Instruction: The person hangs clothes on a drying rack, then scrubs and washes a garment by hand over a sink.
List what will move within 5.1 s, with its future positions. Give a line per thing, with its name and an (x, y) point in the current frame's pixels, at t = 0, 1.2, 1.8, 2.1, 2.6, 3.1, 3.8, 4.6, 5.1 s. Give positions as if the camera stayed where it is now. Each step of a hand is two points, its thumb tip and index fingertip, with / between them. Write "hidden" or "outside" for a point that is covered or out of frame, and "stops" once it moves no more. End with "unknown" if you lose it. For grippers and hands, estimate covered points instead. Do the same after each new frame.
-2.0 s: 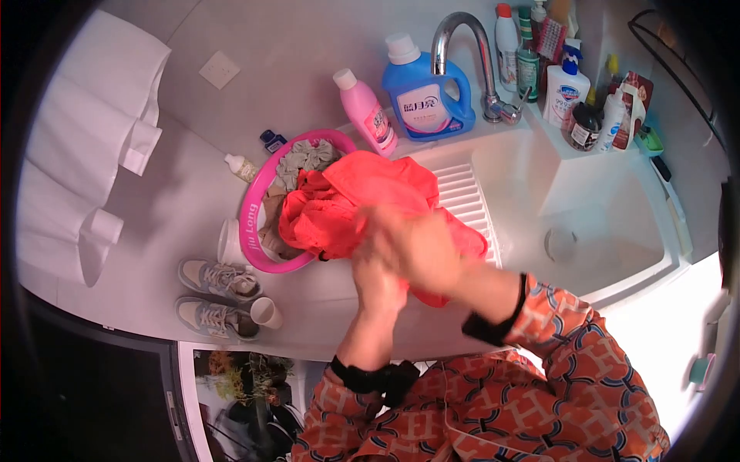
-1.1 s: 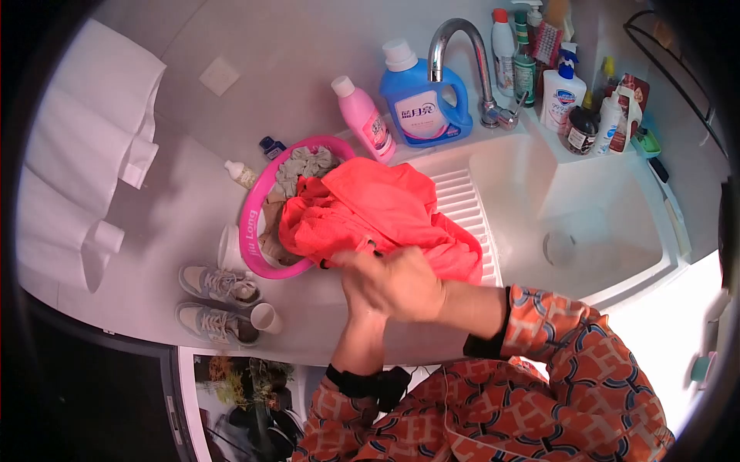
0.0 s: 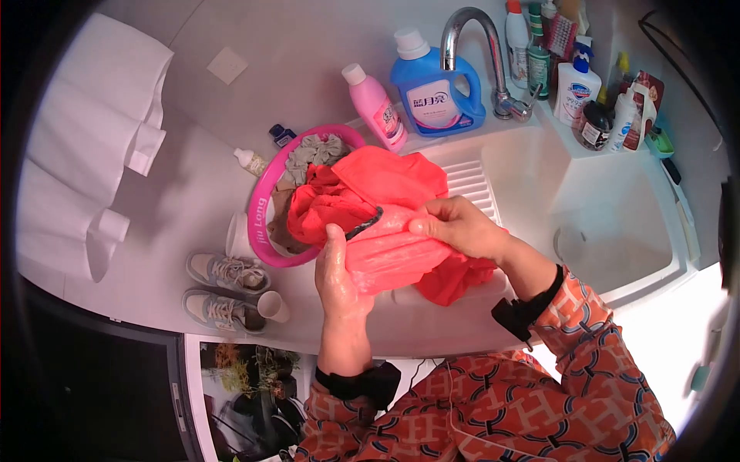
coral red garment with black trim: (382, 222) (386, 211) (381, 210) (406, 219) (414, 214) (407, 223) (440, 217) (431, 218) (386, 214)
left hand: (325, 230)/(356, 216) (364, 217)/(388, 217) (373, 233)/(391, 231) (380, 258)/(373, 256) (287, 220)/(293, 212) (295, 131)/(314, 138) (380, 173)/(395, 168) (430, 186)/(435, 179) (429, 216)/(431, 203)
right hand: (412, 227)/(412, 232) (378, 278)/(382, 263) (385, 241)/(401, 244) (480, 136)/(457, 153) (520, 146)/(497, 149) (488, 237)/(473, 205) (516, 174)/(486, 184) (480, 202)/(479, 180) (428, 200)/(425, 167)

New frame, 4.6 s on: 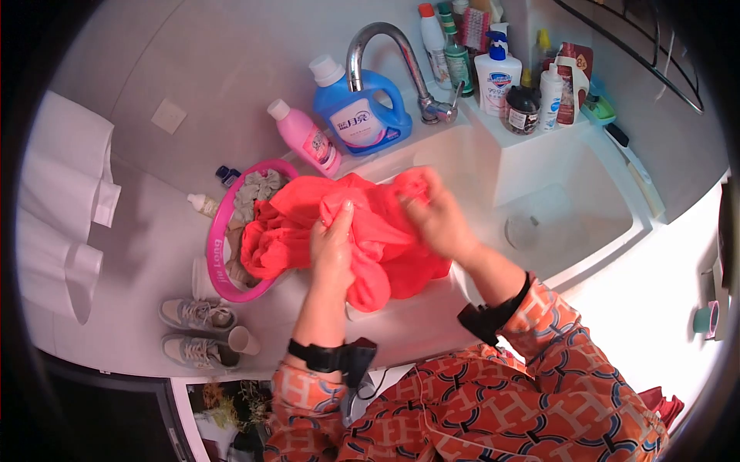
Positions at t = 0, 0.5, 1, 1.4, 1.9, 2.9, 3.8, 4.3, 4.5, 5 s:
coral red garment with black trim: (353, 233) (316, 236) (317, 238) (326, 232) (346, 240) (324, 232) (308, 238) (311, 240) (327, 240) (323, 239)
left hand: (346, 204)/(352, 196) (355, 232)/(359, 219) (357, 231)/(361, 225) (350, 238)/(358, 228) (344, 244)/(342, 233) (332, 234)/(349, 229) (342, 234)/(353, 231) (338, 234)/(356, 230) (310, 233)/(328, 226) (358, 233)/(374, 242)
right hand: (394, 210)/(393, 189) (353, 216)/(343, 186) (355, 221)/(351, 190) (336, 256)/(322, 231) (389, 183)/(382, 177) (334, 276)/(352, 269) (348, 239)/(355, 238) (356, 218)/(370, 218) (374, 200)/(367, 216) (360, 236)/(363, 200)

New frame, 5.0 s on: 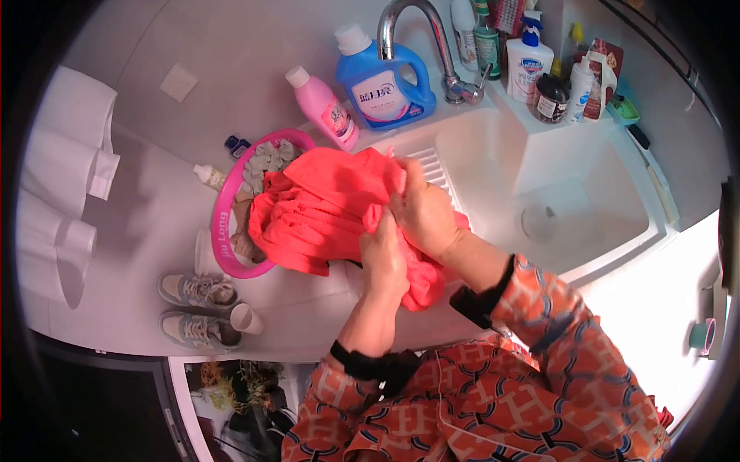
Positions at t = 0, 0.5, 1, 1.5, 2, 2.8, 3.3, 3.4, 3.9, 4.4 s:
coral red garment with black trim: (345, 214) (341, 218) (354, 224) (362, 217) (359, 218) (338, 209) (342, 208) (343, 208) (346, 212) (379, 202)
left hand: (383, 209)/(399, 221) (365, 214)/(385, 212) (285, 180)/(323, 168) (346, 200)/(351, 187) (310, 224)/(319, 208) (353, 218)/(368, 210) (366, 209)/(377, 204) (369, 204)/(383, 197) (360, 197)/(376, 198) (280, 190)/(297, 179)
right hand: (385, 213)/(391, 174) (385, 199)/(383, 178) (424, 213)/(396, 197) (415, 189)/(395, 192) (430, 172)/(408, 174) (364, 234)/(372, 220) (372, 231)/(383, 228) (376, 216)/(389, 212) (387, 194)/(402, 192) (463, 171)/(441, 165)

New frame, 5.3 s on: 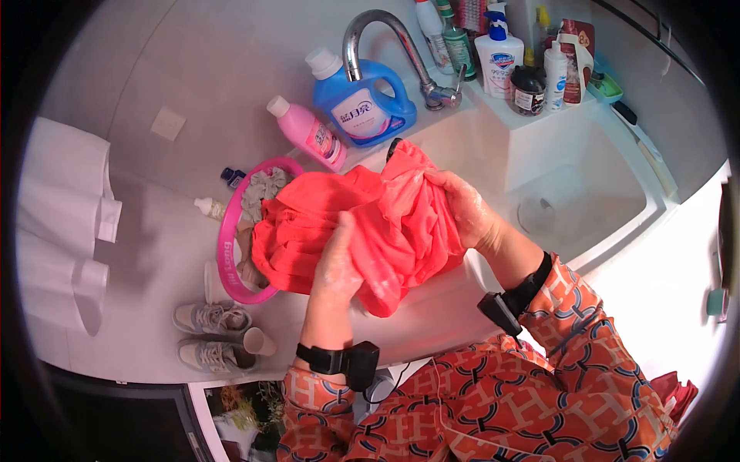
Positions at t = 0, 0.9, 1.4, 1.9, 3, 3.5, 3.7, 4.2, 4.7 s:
coral red garment with black trim: (361, 229) (355, 229) (339, 228) (330, 223) (317, 213) (310, 229) (308, 233) (303, 244) (318, 242)
left hand: (342, 213)/(372, 205) (358, 201)/(375, 197) (367, 203)/(390, 193) (349, 206)/(369, 204) (345, 218)/(380, 210) unknown
right hand: (428, 171)/(396, 183) (407, 193)/(397, 210) (384, 214)/(398, 213) (372, 227)/(385, 219) (381, 232)/(400, 223) unknown

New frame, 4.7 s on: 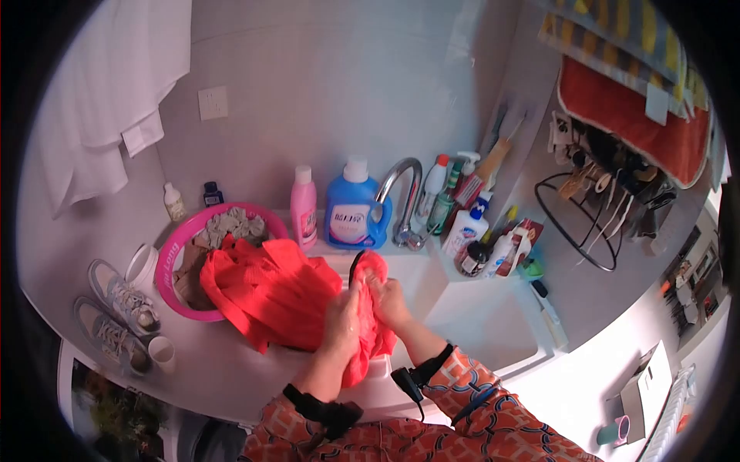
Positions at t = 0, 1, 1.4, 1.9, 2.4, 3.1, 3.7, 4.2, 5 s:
coral red garment with black trim: (295, 298) (342, 306) (330, 305) (356, 289) (360, 299) (371, 292) (331, 293) (348, 295) (350, 297)
left hand: (350, 283)/(361, 294) (260, 303)/(257, 296) (269, 259)/(288, 251) (318, 231)/(356, 234) (342, 271)/(344, 260) (364, 239)/(365, 238) (362, 298)/(375, 291) (351, 317)/(369, 305) (350, 305)/(370, 297)
right hand: (367, 277)/(372, 284) (448, 270)/(423, 271) (402, 283)/(396, 280) (374, 322)/(384, 244) (422, 268)/(403, 274) (413, 231)/(408, 223) (364, 308)/(374, 315) (358, 337)/(349, 320) (364, 328)/(364, 318)

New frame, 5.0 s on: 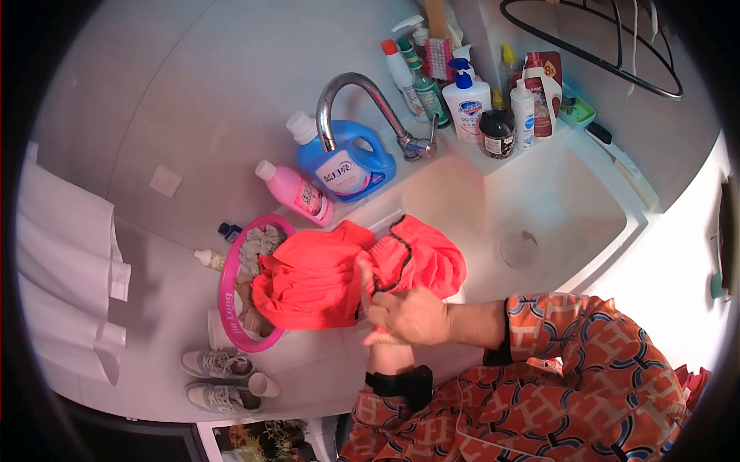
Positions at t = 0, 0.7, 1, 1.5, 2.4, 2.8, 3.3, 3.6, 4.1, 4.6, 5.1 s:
coral red garment with black trim: (353, 274) (339, 274) (343, 272) (339, 274) (346, 268) (335, 270) (355, 274) (371, 269) (377, 268) (360, 274) (356, 263)
left hand: (359, 280)/(381, 256) (371, 258)/(389, 245) (349, 265)/(380, 248) (368, 266)/(384, 253) (323, 265)/(361, 252) (381, 263)/(384, 259) (326, 259)/(337, 257) (361, 280)/(335, 250) (324, 280)/(308, 249) (259, 265)/(272, 257) (268, 222)/(296, 219)
right hand: (378, 303)/(376, 290) (382, 260)/(389, 253) (372, 298)/(377, 273) (374, 284)/(383, 268) (378, 312)/(375, 295) (362, 285)/(369, 271) (385, 224)/(394, 233) (423, 205)/(403, 226) (449, 197)/(429, 214) (430, 206)/(418, 227) (434, 222)/(432, 252)

